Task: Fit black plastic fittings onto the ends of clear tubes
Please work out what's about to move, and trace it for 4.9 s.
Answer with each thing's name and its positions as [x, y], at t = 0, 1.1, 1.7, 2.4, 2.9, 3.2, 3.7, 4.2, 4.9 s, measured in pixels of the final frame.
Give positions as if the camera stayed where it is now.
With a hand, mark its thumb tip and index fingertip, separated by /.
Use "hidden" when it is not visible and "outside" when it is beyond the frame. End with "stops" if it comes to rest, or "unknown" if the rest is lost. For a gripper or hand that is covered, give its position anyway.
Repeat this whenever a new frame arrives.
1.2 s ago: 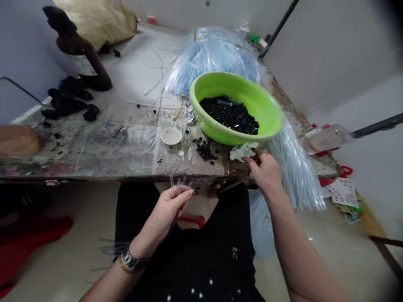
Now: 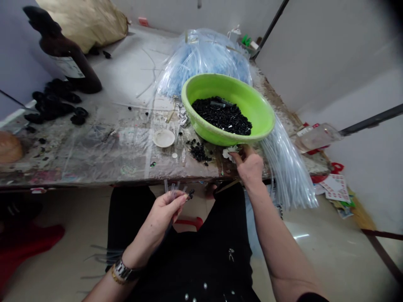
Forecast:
bundle of clear tubes: [171, 195] [171, 195] [172, 196] [173, 196] [174, 195] [174, 196] [174, 197] [175, 202] [179, 202]
small black fitting: hidden hidden hidden [258, 148] [255, 159] [250, 164] [242, 172] [197, 195] [196, 202]
left hand: [187, 195]/[187, 199] [188, 196]/[186, 200] [189, 197]/[187, 199] [189, 197]/[187, 199] [190, 198]/[188, 199] [190, 198]/[188, 200] [190, 199]/[188, 202] [191, 204]/[190, 207] [195, 205]/[193, 210]
right hand: [233, 151]/[237, 149] [249, 154]/[249, 150] [241, 153]/[240, 153] [257, 150]/[251, 153] [250, 160]/[254, 162] [250, 164]/[251, 167] [240, 171]/[241, 184] [200, 200]/[195, 197] [198, 204]/[202, 213]

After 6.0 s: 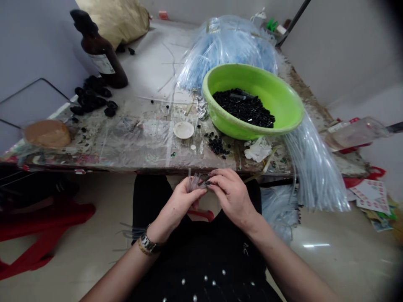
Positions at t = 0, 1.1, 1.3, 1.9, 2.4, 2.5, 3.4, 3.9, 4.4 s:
bundle of clear tubes: [192, 185] [187, 184] [185, 182] [182, 179] [172, 176] [170, 175] [166, 176] [164, 176] [170, 179]
small black fitting: [207, 182] [208, 181] [225, 164] hidden hidden hidden hidden hidden hidden
small black fitting: hidden hidden hidden hidden [205, 140] [202, 135] [184, 128] [187, 125] [201, 165]
left hand: [207, 189]/[203, 186] [201, 185]/[197, 190] [200, 183]/[195, 185] [196, 179]/[190, 187] [186, 173]/[183, 180] [184, 172]/[181, 179] [180, 173]/[178, 182] [180, 173]/[178, 181] [186, 175]/[182, 183]
right hand: [212, 184]/[207, 187] [211, 182]/[209, 185] [224, 168]/[221, 168] [224, 157]/[223, 159] [206, 143]/[207, 144] [203, 138]/[203, 139] [187, 127]/[186, 132] [189, 125]/[189, 131] [202, 167]/[203, 171]

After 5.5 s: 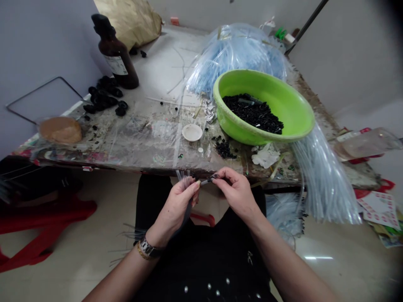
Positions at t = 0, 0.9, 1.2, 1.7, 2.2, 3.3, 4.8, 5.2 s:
bundle of clear tubes: [186, 184] [190, 186] [191, 186] [194, 187] [195, 189] [201, 188] [199, 193] [202, 194]
small black fitting: [212, 178] [212, 186] [210, 186] [214, 186] [216, 189] [221, 186] hidden hidden
left hand: [202, 183]/[195, 190] [206, 187]/[202, 190] [206, 188]/[202, 191] [209, 190]/[205, 194] [210, 193]/[205, 196] [217, 193]/[213, 195] [214, 202]/[210, 198] [216, 201]/[214, 201]
right hand: [214, 180]/[215, 184] [217, 185]/[219, 191] [215, 186]/[218, 193] [218, 185]/[218, 188] [221, 189]/[216, 190] [224, 189]/[220, 190] [216, 184]/[214, 177] [216, 187]/[212, 177]

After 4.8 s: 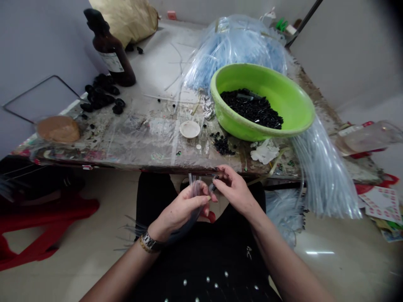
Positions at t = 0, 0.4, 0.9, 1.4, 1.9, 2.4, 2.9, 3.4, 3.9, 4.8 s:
bundle of clear tubes: [196, 190] [199, 190] [199, 188] [200, 188] [200, 189] [202, 187] [206, 183] [197, 174] [192, 171] [178, 170]
small black fitting: hidden hidden hidden hidden hidden hidden hidden hidden [236, 146] [195, 127]
left hand: [211, 199]/[208, 194] [213, 197]/[212, 197] [209, 198]/[207, 199] [207, 195]/[206, 199] [208, 194]/[207, 200] [206, 193]/[209, 198] [215, 190]/[214, 196] [205, 177]/[207, 183] [200, 173]/[203, 178] [186, 171]/[191, 175]
right hand: [214, 181]/[212, 174] [213, 183]/[210, 173] [208, 187]/[207, 188] [210, 186]/[206, 186] [207, 186]/[204, 190] [217, 179]/[214, 183] [219, 175]/[215, 171] [239, 153]/[236, 151] [236, 151]/[233, 150] [198, 129]/[194, 131]

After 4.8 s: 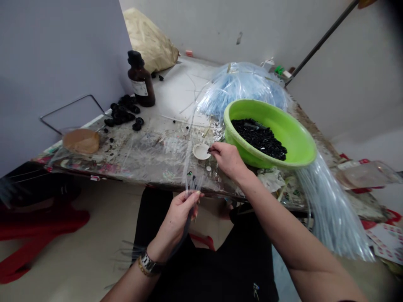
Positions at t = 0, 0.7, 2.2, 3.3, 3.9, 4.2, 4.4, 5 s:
bundle of clear tubes: [191, 190] [189, 192] [202, 198] [209, 200] [213, 203] [210, 200] [210, 200] [212, 204]
small black fitting: [210, 150] [202, 149] [224, 184] [230, 193] [229, 197] [230, 199] stops
left hand: [200, 193]/[203, 197] [196, 193]/[200, 198] [209, 203]/[209, 205] [215, 207]/[216, 210] [220, 210]/[217, 216] [218, 207]/[216, 211] [219, 207]/[217, 210] [221, 211]/[220, 215]
right hand: [212, 152]/[208, 154] [206, 150]/[203, 152] [228, 185]/[227, 188] [234, 193]/[232, 198] [233, 198]/[232, 204] [235, 200]/[234, 207] stops

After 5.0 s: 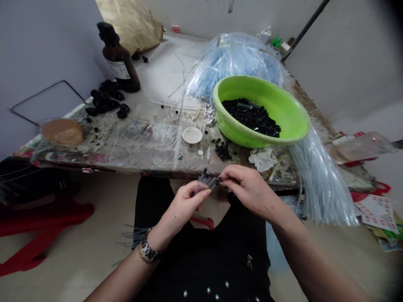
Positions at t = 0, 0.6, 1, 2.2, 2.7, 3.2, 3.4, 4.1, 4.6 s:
small black fitting: [219, 180] [217, 176] [220, 180] [222, 183] [223, 184] [222, 188] [222, 188] [220, 190] [219, 189]
right hand: [223, 181]/[224, 188] [219, 181]/[219, 183] [222, 182]/[223, 188] [225, 187]/[227, 192] [225, 188]/[227, 194] [226, 190]/[227, 196] [225, 191]/[226, 197] [222, 193]/[223, 196] [222, 191]/[221, 195]

